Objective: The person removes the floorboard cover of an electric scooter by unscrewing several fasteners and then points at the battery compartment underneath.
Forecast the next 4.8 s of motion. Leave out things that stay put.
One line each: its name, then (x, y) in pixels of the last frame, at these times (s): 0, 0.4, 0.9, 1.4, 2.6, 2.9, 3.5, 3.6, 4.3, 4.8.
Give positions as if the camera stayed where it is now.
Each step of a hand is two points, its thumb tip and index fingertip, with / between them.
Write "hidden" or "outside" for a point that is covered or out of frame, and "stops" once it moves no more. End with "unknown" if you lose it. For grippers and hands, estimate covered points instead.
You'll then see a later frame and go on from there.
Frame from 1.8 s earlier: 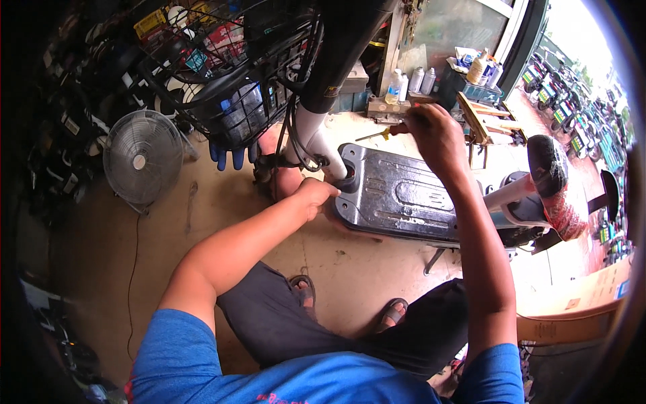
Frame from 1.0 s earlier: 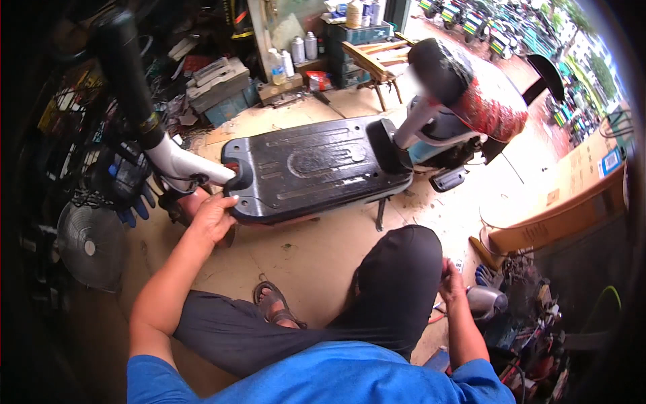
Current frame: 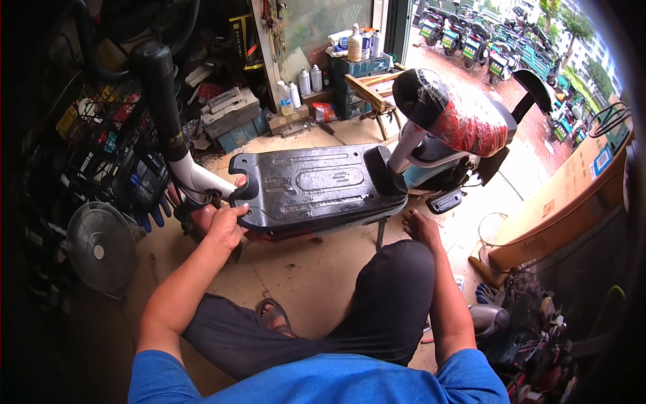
black scooter floorboard cover: (318, 187) (319, 191) (319, 191) (314, 182) (303, 178) (292, 178) (261, 218) (252, 221) (215, 257) (254, 272)
left hand: (247, 207)/(248, 199) (250, 215)/(252, 210) (252, 216)/(254, 211) (247, 211)/(244, 197) (240, 221)/(240, 200) (225, 233)/(223, 207) (194, 293)/(189, 265) (183, 296)/(178, 270) (156, 311)/(149, 292) (196, 308)/(195, 297)
right hand: (414, 211)/(407, 211) (407, 204)/(403, 204) (410, 184)/(410, 191) (411, 182)/(412, 188) (413, 178)/(413, 187) (407, 184)/(404, 191) (398, 214)/(392, 216) (391, 217)/(386, 220) (343, 223)/(335, 219) (352, 252)/(352, 247)

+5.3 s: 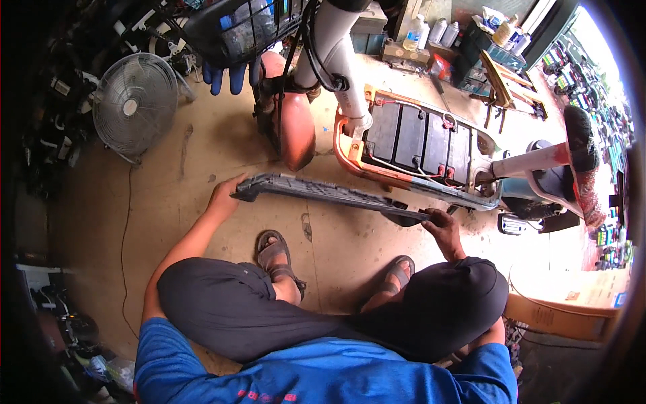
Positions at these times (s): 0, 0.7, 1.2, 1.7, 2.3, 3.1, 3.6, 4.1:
black scooter floorboard cover: (331, 195) (314, 220) (317, 220) (302, 218) (258, 201) (200, 224) (153, 290) (146, 326)
left hand: (243, 192)/(248, 174) (246, 209)/(250, 192) (248, 217)/(252, 197) (236, 207)/(240, 194) (192, 216)/(189, 205) (170, 280)/(169, 267) (196, 328)/(197, 323) (186, 343)/(186, 341)
right hand: (424, 223)/(425, 212) (400, 250)/(397, 248) (405, 243)/(402, 243) (410, 239)/(405, 237) (418, 183)/(414, 196) (352, 146)/(344, 157) (361, 158)/(358, 163) (364, 155)/(363, 160)

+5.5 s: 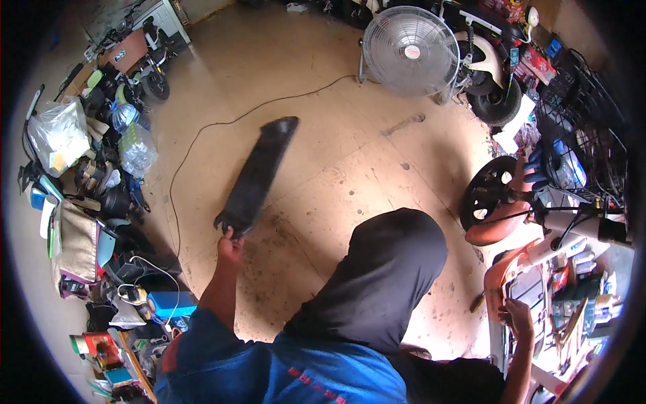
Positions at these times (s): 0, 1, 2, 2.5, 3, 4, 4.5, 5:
left hand: (229, 227)/(233, 224) (371, 237)/(371, 228) (414, 257)/(415, 256) (411, 265)/(413, 263) (414, 274)/(416, 274) (422, 229)/(425, 223) (512, 251)/(524, 246) (499, 320)/(507, 318)
right hand: (510, 302)/(504, 302) (486, 351)/(487, 346) (424, 296)/(425, 294) (419, 295)/(422, 288) (414, 299)/(414, 294) (447, 348)/(448, 342) (569, 265)/(575, 262) (504, 380)/(511, 373)

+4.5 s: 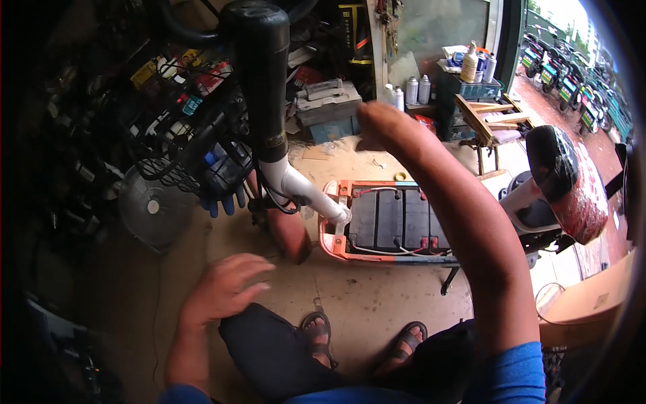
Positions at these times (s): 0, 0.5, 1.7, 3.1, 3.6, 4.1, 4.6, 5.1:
left hand: (259, 285)/(263, 266) (350, 305)/(357, 291) (373, 225)/(376, 224) (374, 251)/(378, 250) (362, 219)/(371, 210) (367, 214)/(370, 211) (359, 245)/(364, 243) (362, 284)/(372, 278)
right hand: (364, 158)/(368, 144) (462, 289)/(463, 272) (407, 319)/(418, 311) (428, 324)/(432, 310) (426, 318)/(431, 304) (431, 316)/(433, 301) (434, 319)/(436, 301) (437, 310)/(436, 290)

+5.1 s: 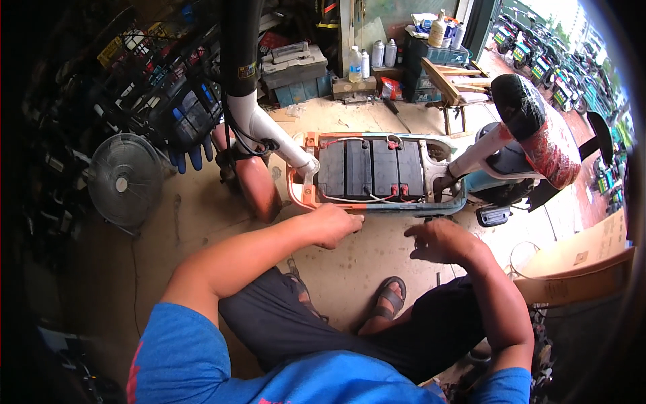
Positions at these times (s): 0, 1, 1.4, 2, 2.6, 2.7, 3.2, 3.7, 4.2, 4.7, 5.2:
red and yellow screwdriver: hidden hidden hidden (443, 306) (466, 279) (471, 272) (506, 217) (427, 146) (440, 147) (446, 164) (437, 177)
left hand: (335, 235)/(345, 229) (333, 236)/(345, 225) (336, 223)/(353, 214) (324, 234)/(341, 221) (366, 211)/(374, 202) (376, 201)/(380, 194) (399, 189)/(399, 187) (400, 193)/(400, 192) (405, 196)/(403, 195) (399, 188)/(400, 189) (401, 183)/(402, 181)
right hand: (415, 255)/(411, 236) (428, 209)/(427, 195) (465, 235)/(462, 225) (430, 321)/(440, 324) (444, 308)/(445, 308) (447, 307)/(449, 306) (521, 243)/(528, 227) (451, 159)/(456, 142) (466, 159)/(471, 147) (470, 171)/(478, 154) (454, 172)/(464, 154)

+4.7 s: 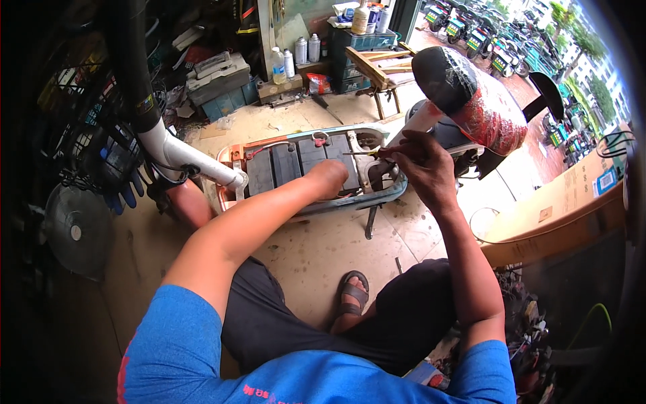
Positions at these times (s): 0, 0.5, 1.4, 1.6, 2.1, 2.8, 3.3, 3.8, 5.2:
red and yellow screwdriver: (373, 153) (365, 169) (353, 172) (349, 170) (337, 176) hidden hidden (408, 180) hidden
left hand: (335, 184)/(336, 184) (336, 178)/(337, 176) (336, 180)/(342, 178) (337, 178)/(344, 174) (364, 161)/(367, 144) (374, 176)/(382, 154) (365, 171)/(370, 149) (332, 190)/(330, 177) (334, 175)/(334, 170)
right hand: (401, 155)/(407, 136) (383, 160)/(391, 139) (365, 167)/(367, 155) (358, 161)/(361, 152) (345, 142)/(338, 123) (330, 130)/(334, 138) (327, 129)/(338, 135) (433, 182)/(428, 175) (431, 308)/(424, 312)

